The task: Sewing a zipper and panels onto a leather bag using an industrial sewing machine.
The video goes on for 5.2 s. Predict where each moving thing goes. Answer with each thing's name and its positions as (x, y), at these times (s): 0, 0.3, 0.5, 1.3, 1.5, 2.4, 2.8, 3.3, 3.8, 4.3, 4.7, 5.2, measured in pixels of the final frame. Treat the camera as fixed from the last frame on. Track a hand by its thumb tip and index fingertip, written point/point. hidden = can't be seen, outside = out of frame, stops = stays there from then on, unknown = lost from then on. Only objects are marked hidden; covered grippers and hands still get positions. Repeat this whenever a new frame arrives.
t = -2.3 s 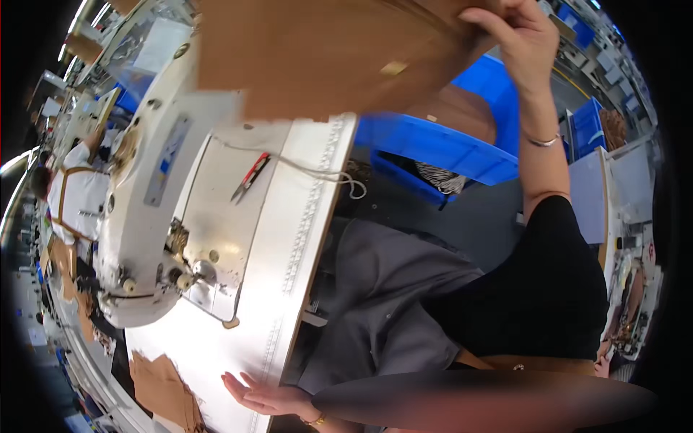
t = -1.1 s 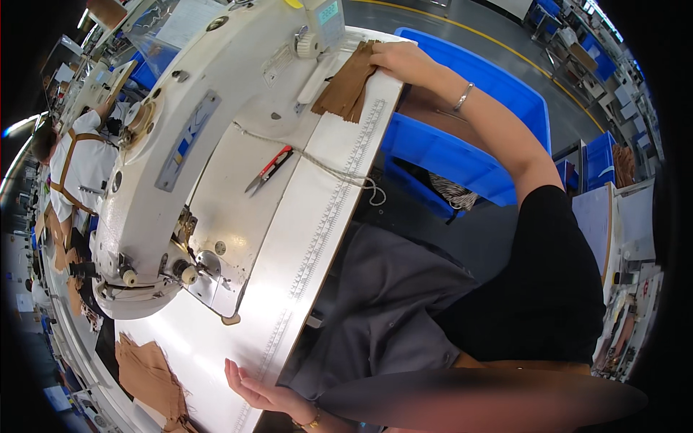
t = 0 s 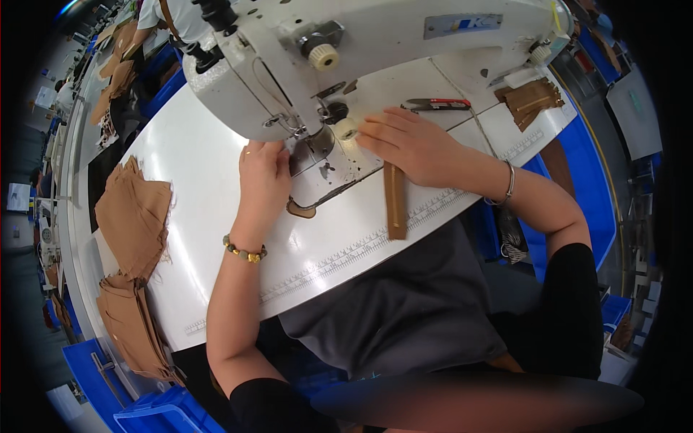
brown zipper with gold teeth: (395, 189) (343, 179) (360, 216) (360, 222) (354, 229) (506, 185) (481, 181) (411, 215) (401, 208) (406, 227) (403, 227) (365, 210)
red and black thread snips: (436, 105) (436, 105) (436, 105) (436, 105) (436, 105) (507, 138) (499, 122) stops
white cord: (480, 126) (480, 126) (480, 126) (480, 126) (480, 126) (531, 124) (524, 127) stops
brown rectangular fabric piece: hidden hidden hidden hidden hidden hidden hidden (134, 208) (133, 212) (294, 222) (348, 222) (362, 218)
left hand: (280, 161)/(285, 143) (271, 177)/(287, 152) (283, 166)/(281, 148) (277, 161)/(280, 139) (282, 164)/(292, 142) (264, 163)/(277, 148) (261, 164)/(257, 142) (138, 232)/(128, 230) (119, 224)/(116, 228) (264, 248)/(285, 238) (326, 216)/(335, 239) (312, 202)/(311, 198)
right hand: (381, 158)/(371, 146) (358, 156)/(338, 139) (350, 207)/(319, 198) (350, 232)/(328, 226) (344, 220)/(325, 212) (513, 170)/(500, 153) (470, 170)/(467, 147) (391, 214)/(387, 197) (387, 210)/(386, 195) (389, 210)/(368, 199) (370, 177)/(337, 178) (342, 186)/(326, 172)

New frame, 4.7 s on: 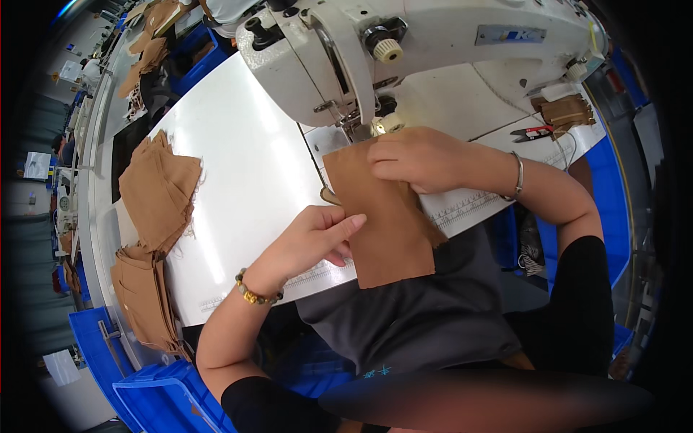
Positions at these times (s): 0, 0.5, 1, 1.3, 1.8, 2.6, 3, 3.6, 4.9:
brown zipper with gold teeth: (431, 225) (397, 204) (396, 209) (397, 209) (404, 194) (448, 233) (446, 234) (413, 208) (387, 198)
brown rectangular fabric piece: (379, 214) (393, 211) (401, 210) (400, 211) (402, 194) (392, 181) (396, 185) (396, 197) (404, 200)
left hand: (359, 206)/(364, 229) (346, 190)/(344, 186) (352, 193)/(350, 161) (356, 194)/(348, 158) (355, 177)/(351, 140) (376, 273)/(394, 259) (378, 199)/(361, 155) (378, 206)/(359, 169) (373, 209)/(353, 158)
right hand: (404, 172)/(372, 170) (376, 178)/(363, 162) (380, 168)/(372, 158) (382, 169)/(372, 162) (383, 151)/(377, 146) (426, 262)/(403, 250) (427, 258)/(413, 241) (389, 181)/(380, 171) (379, 178)/(371, 168)

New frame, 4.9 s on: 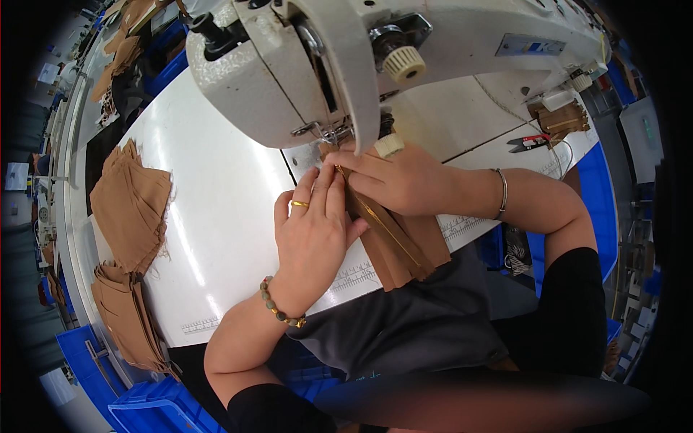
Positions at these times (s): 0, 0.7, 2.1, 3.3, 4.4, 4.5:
brown zipper with gold teeth: (374, 214) (376, 219) (376, 218) (380, 217) (361, 207) (361, 207)
brown rectangular fabric piece: (392, 216) (393, 214) (396, 218) (398, 211) (389, 197) (389, 197)
left hand: (358, 225)/(336, 171) (347, 225)/(336, 178) (352, 218)/(336, 166) (365, 221)/(342, 164) (369, 267)/(379, 242) (369, 267)/(379, 242)
right hand: (365, 193)/(357, 183) (364, 193)/(357, 183) (378, 206)/(363, 177) (378, 198)/(364, 167) (401, 285)/(394, 280) (400, 286)/(393, 280)

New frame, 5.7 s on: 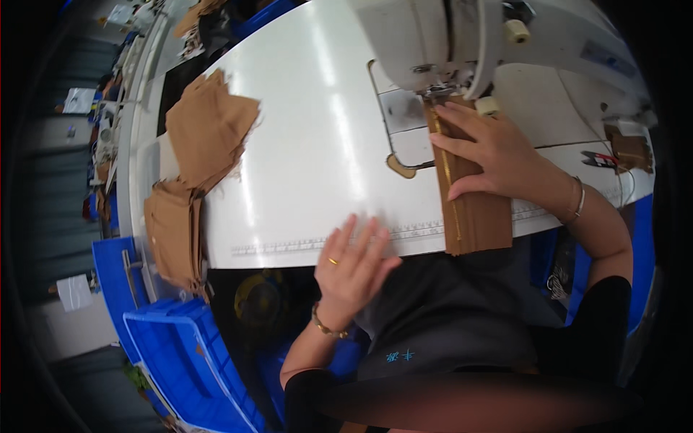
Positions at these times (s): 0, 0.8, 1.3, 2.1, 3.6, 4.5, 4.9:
brown zipper with gold teeth: (448, 179) (450, 173) (442, 174) (436, 153) hidden hidden hidden
brown rectangular fabric piece: (476, 184) (473, 175) (471, 181) (474, 179) (499, 217) (501, 221) hidden
brown leather panel with slot: hidden (159, 223) (266, 211) (409, 244) (428, 204) (430, 204) (429, 191)
left hand: (384, 255)/(376, 229) (154, 232)/(154, 231) (279, 312)/(272, 277) (399, 156)/(389, 150) (420, 157)/(428, 117) (417, 146)/(425, 115) (407, 115)/(402, 103)
right hand: (454, 200)/(434, 141) (450, 194)/(440, 134) (445, 201)/(433, 137) (444, 199)/(433, 138) (453, 178)/(441, 140) (461, 168)/(448, 141) (464, 168)/(455, 145)

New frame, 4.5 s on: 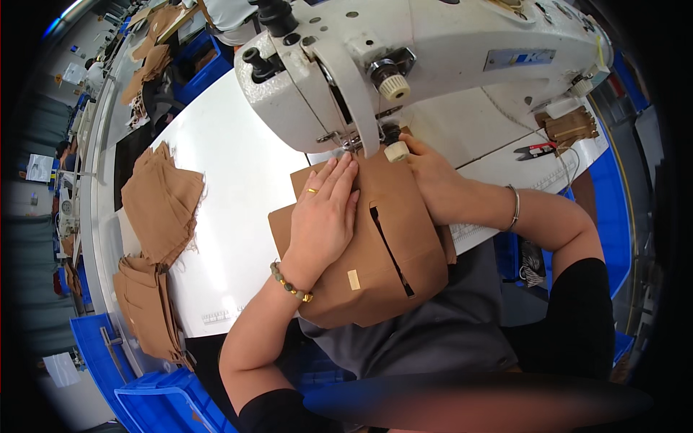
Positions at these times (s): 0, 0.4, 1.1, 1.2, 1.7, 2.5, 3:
left hand: (351, 193)/(353, 162) (337, 165)/(332, 155) (357, 200)/(355, 164) (356, 199)/(355, 164) (356, 199)/(354, 166) (352, 198)/(355, 166) (358, 197)/(356, 166)

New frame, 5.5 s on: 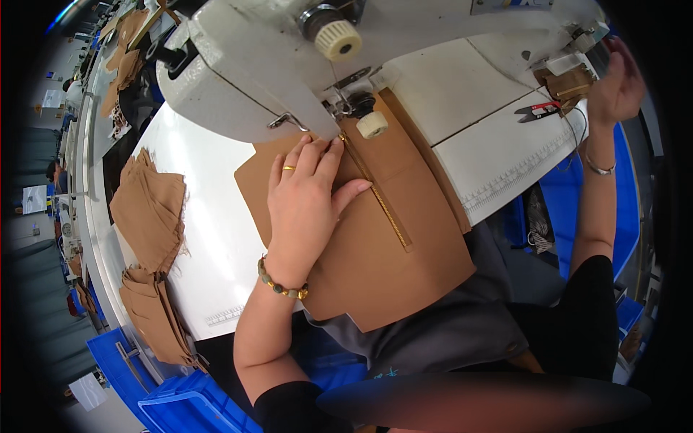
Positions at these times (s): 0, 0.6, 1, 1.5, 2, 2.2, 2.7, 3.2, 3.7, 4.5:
brown zipper with gold teeth: (375, 189) (373, 189) (373, 190) (375, 195) (375, 194) (371, 188) (369, 182) (368, 179) (363, 176) (355, 156)
brown rectangular fabric piece: (431, 168) (431, 168) (431, 168) (441, 182) (450, 199) (448, 196) (445, 190) (444, 189) (439, 188) (414, 148)
brown leather panel with slot: (363, 211) (361, 206) (361, 209) (362, 213) (361, 213) (358, 207) (357, 202) (356, 200) (352, 196) (335, 181)
left hand: (364, 184)/(337, 142) (362, 182)/(333, 139) (364, 187)/(335, 145) (364, 191)/(353, 157) (367, 201)/(352, 156) (364, 194)/(349, 150) (360, 189)/(344, 146) (357, 186)/(342, 144) (356, 185)/(336, 142) (344, 229)/(344, 247)

